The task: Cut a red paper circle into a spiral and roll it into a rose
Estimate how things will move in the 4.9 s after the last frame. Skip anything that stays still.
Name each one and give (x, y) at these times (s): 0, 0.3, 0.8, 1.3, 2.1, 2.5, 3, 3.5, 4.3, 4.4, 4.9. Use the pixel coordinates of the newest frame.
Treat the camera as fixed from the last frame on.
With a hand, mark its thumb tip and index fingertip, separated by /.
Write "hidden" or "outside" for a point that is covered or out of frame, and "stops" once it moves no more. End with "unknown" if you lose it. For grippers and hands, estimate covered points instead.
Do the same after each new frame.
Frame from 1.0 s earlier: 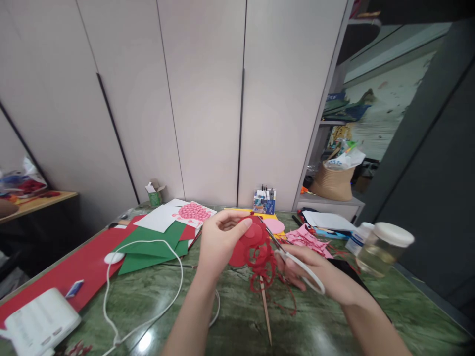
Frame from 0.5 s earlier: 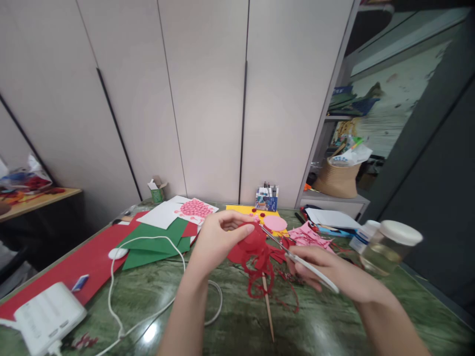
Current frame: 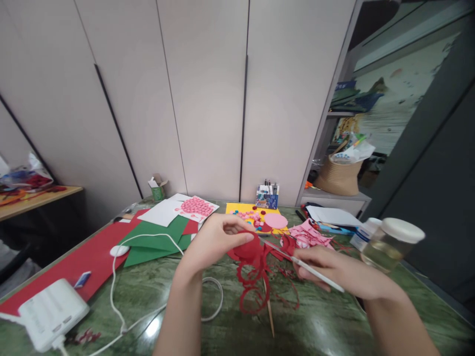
white-handled scissors: (298, 262) (298, 251) (297, 252) (295, 255) (297, 265) (297, 268) (298, 271) (292, 253) stops
red paper cutout: (250, 261) (251, 242) (251, 247) (249, 250) (250, 262) (248, 265) (247, 268) (254, 242) (263, 239) stops
left hand: (253, 234)/(256, 234) (252, 216)/(253, 207) (252, 217)/(256, 212) (252, 222)/(257, 221) (253, 235)/(262, 237) (254, 241)/(261, 242) (254, 244)/(262, 248) (252, 213)/(254, 208) (262, 215)/(262, 211) stops
right hand: (293, 270)/(305, 279) (294, 255)/(305, 270) (291, 255)/(290, 267) (289, 260)/(291, 276) (296, 276)/(304, 286) (297, 278)/(310, 290) (298, 280)/(312, 291) (298, 260)/(281, 269) (299, 256)/(278, 268) stops

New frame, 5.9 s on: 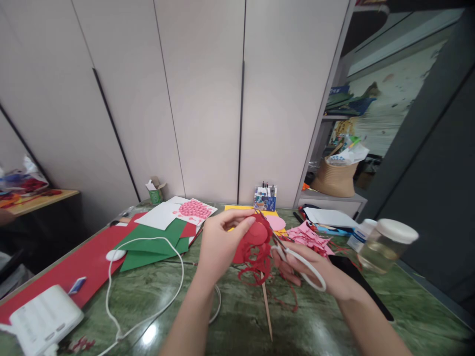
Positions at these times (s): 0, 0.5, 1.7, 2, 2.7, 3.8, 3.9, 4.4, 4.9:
white-handled scissors: (285, 251) (285, 255) (289, 253) (290, 253) (291, 256) (290, 268) (290, 269) (291, 272) (288, 267)
red paper cutout: (255, 243) (248, 249) (246, 241) (247, 243) (245, 249) (240, 260) (240, 261) (238, 264) (239, 259)
left hand: (252, 219)/(256, 214) (250, 222)/(249, 217) (246, 218)/(250, 210) (248, 220)/(251, 211) (249, 226)/(255, 218) (250, 243)/(259, 239) (250, 243)/(258, 240) (248, 249)/(256, 248) (248, 242)/(256, 241)
right hand: (283, 255)/(281, 268) (282, 260)/(282, 273) (282, 257)/(283, 270) (283, 258)/(280, 267) (284, 260)/(283, 273) (287, 279)/(296, 290) (288, 280)/(295, 290) (290, 281)/(299, 293) (286, 276)/(295, 288)

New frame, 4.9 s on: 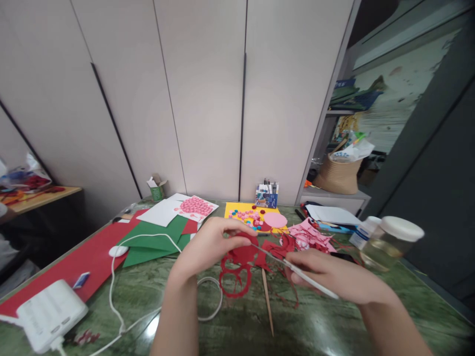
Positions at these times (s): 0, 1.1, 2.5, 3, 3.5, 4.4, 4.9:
white-handled scissors: (290, 265) (288, 250) (287, 246) (286, 245) (286, 245) (286, 245) (285, 248)
red paper cutout: (240, 257) (261, 235) (259, 231) (259, 229) (260, 231) (255, 236) (245, 239)
left hand: (250, 240)/(257, 238) (260, 215)/(260, 206) (254, 209)/(251, 202) (252, 210)/(249, 199) (252, 209)/(250, 199) (249, 210)/(252, 202) (244, 209)/(245, 198)
right hand: (288, 274)/(297, 285) (288, 254)/(274, 262) (281, 249)/(281, 260) (280, 247)/(283, 261) (280, 248)/(280, 260) (280, 250)/(282, 263) (278, 253)/(287, 268)

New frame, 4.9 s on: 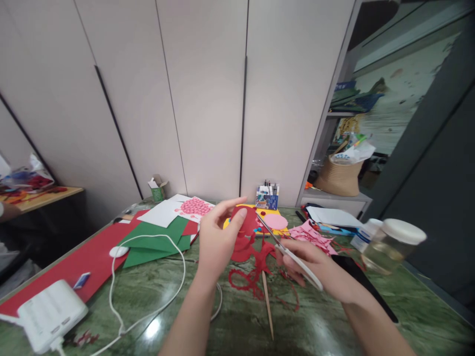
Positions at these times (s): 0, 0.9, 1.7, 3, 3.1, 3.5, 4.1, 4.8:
red paper cutout: (246, 240) (241, 244) (237, 249) (249, 239) (251, 238) (256, 239) stops
left hand: (244, 210)/(246, 199) (248, 214)/(247, 209) (246, 220)/(247, 215) (251, 210)/(246, 200) (254, 211)/(249, 204) (260, 213)/(257, 211) (255, 210)/(253, 210) (255, 211)/(252, 209)
right hand: (279, 255)/(288, 270) (279, 258)/(280, 270) (279, 263)/(288, 277) (278, 256)/(275, 268) (280, 256)/(273, 267) (281, 256)/(267, 256) (280, 258)/(270, 264) (273, 252)/(278, 266)

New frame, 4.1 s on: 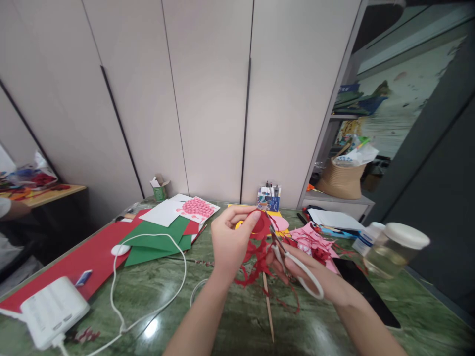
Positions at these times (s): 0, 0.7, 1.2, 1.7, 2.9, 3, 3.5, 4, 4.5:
red paper cutout: (256, 241) (257, 241) (257, 241) (256, 242) (245, 246) (243, 246) (236, 249) (235, 248) (238, 246)
left hand: (258, 212)/(256, 211) (258, 212)/(255, 210) (257, 212)/(255, 210) (258, 212)/(256, 211) (253, 215)/(253, 213) (252, 217)/(252, 215) (247, 224)/(248, 224) (246, 216)/(247, 208) (244, 216)/(247, 214)
right hand: (282, 260)/(272, 266) (275, 254)/(280, 267) (277, 256)/(279, 269) (274, 256)/(273, 265) (273, 259)/(273, 268) (273, 259)/(275, 270) (271, 263)/(279, 275) (270, 259)/(278, 270) (272, 257)/(282, 270)

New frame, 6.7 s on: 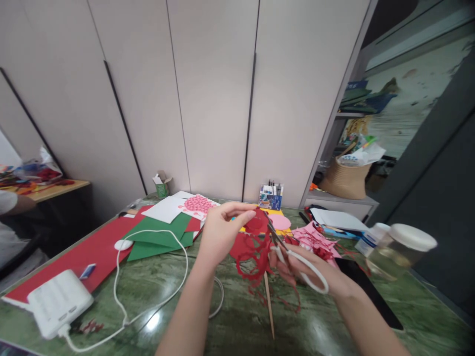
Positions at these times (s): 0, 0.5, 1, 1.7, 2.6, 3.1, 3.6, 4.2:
red paper cutout: (252, 242) (260, 244) (259, 244) (252, 245) (243, 250) (240, 257) (242, 242) (239, 249)
left hand: (254, 212)/(257, 208) (262, 214)/(264, 210) (262, 212)/(262, 209) (255, 214)/(258, 210) (248, 226)/(252, 228) (247, 233)/(253, 238) (249, 220)/(253, 216) (247, 231)/(253, 231)
right hand: (287, 257)/(277, 270) (288, 253)/(272, 260) (283, 251)/(277, 264) (279, 255)/(278, 267) (282, 264)/(282, 276) (283, 268)/(286, 278) (282, 258)/(289, 269) (281, 266)/(284, 277)

